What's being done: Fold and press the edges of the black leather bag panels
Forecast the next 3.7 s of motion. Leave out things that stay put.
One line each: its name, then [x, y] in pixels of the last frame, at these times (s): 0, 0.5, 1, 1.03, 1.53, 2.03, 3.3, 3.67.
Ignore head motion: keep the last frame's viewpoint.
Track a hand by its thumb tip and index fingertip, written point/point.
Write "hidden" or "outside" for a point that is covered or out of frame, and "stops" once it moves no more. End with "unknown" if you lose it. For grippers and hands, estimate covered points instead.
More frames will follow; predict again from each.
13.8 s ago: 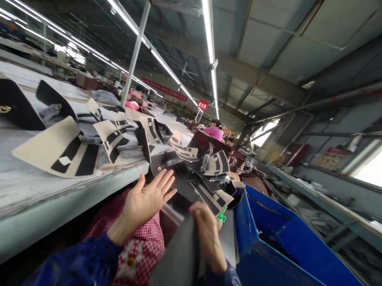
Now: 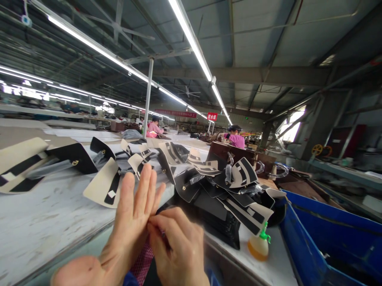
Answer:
right hand: [154, 221]/[148, 225] [161, 223]/[156, 233] [158, 220]/[153, 231] [156, 222]/[154, 236] [129, 244]/[128, 246] [157, 221]/[157, 231] [170, 215]/[168, 226] [176, 203]/[160, 215]

